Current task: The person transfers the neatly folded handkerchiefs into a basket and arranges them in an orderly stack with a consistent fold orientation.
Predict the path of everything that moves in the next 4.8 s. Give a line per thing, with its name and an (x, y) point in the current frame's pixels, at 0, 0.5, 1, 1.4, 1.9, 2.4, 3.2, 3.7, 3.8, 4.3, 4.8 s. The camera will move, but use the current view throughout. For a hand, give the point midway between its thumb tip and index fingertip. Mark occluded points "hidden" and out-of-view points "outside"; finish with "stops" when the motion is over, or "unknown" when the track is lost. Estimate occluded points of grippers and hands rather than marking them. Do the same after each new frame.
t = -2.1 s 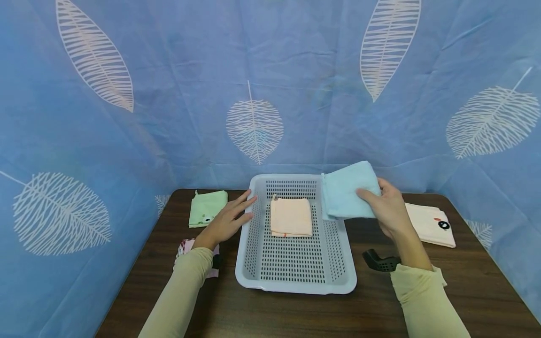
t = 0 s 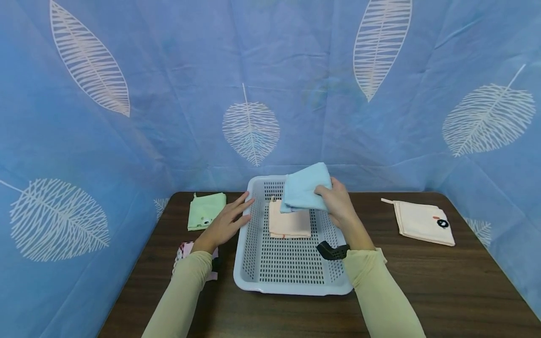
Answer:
light blue folded handkerchief: (306, 189) (294, 187) (288, 189) (288, 194) (288, 197) (286, 202) (283, 206) (287, 214) stops
right hand: (325, 183) (312, 180) (306, 183) (306, 187) (305, 191) (302, 195) (300, 201) (312, 202) (314, 201) (312, 202) (307, 198)

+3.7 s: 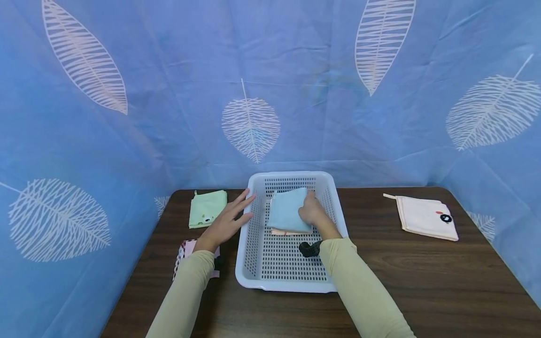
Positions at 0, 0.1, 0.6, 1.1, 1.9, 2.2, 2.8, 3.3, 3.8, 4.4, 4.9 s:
right hand: (313, 198) (315, 198) (313, 199) (308, 194) (306, 177) (306, 176) (308, 180) (315, 180) (331, 178) (342, 179) (361, 184)

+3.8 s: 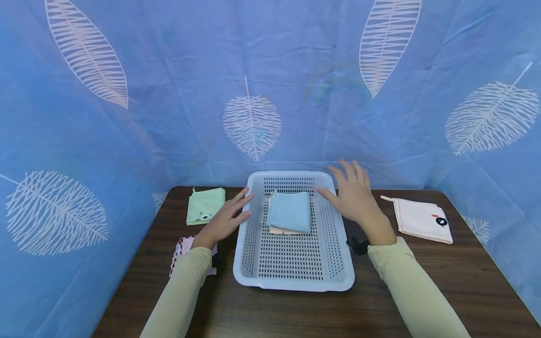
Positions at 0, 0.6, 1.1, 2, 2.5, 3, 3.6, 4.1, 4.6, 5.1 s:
right hand: (330, 178) (342, 179) (360, 184) (393, 193) (407, 204) (421, 210) (431, 216) (435, 220) (445, 225) (445, 227)

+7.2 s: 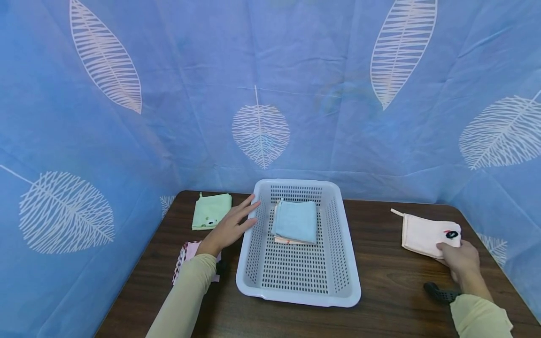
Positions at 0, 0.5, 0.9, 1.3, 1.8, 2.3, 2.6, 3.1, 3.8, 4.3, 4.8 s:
pale pink handkerchief with black patch: (430, 236) (431, 235) (428, 234) (426, 229) (425, 225) (421, 220) (418, 215) (414, 209) (397, 204) (388, 204) (380, 202)
right hand: (458, 244) (458, 243) (455, 238) (453, 233) (452, 228) (448, 223) (444, 217) (440, 210) (421, 205) (411, 205) (403, 202)

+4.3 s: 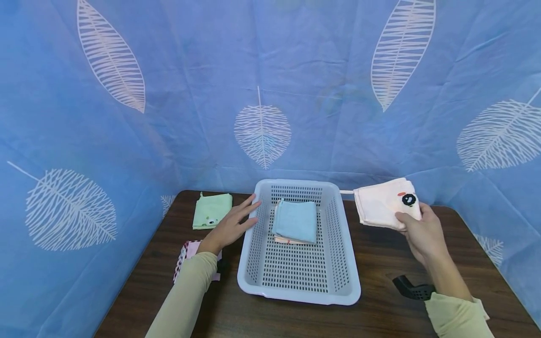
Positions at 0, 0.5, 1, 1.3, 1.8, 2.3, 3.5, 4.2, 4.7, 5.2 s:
pale pink handkerchief with black patch: (387, 204) (380, 202) (369, 201) (362, 201) (349, 202) (337, 205) (316, 201) (309, 197) (304, 193) (300, 193)
right hand: (409, 205) (402, 202) (391, 202) (383, 202) (368, 203) (355, 207) (335, 202) (328, 197) (323, 193) (318, 191)

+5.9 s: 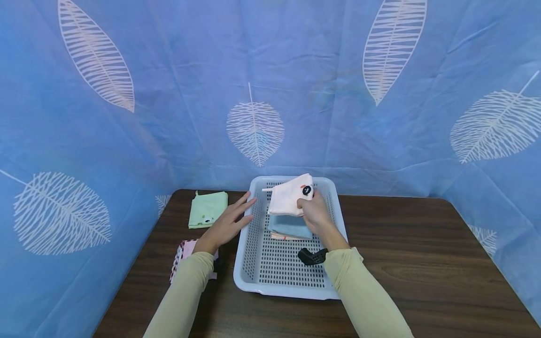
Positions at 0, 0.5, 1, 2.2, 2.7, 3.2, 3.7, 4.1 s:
pale pink handkerchief with black patch: (291, 196) (290, 199) (287, 203) (289, 211) stops
right hand: (308, 195) (307, 197) (306, 200) (313, 207) (314, 206) (304, 204) (306, 196) (305, 195)

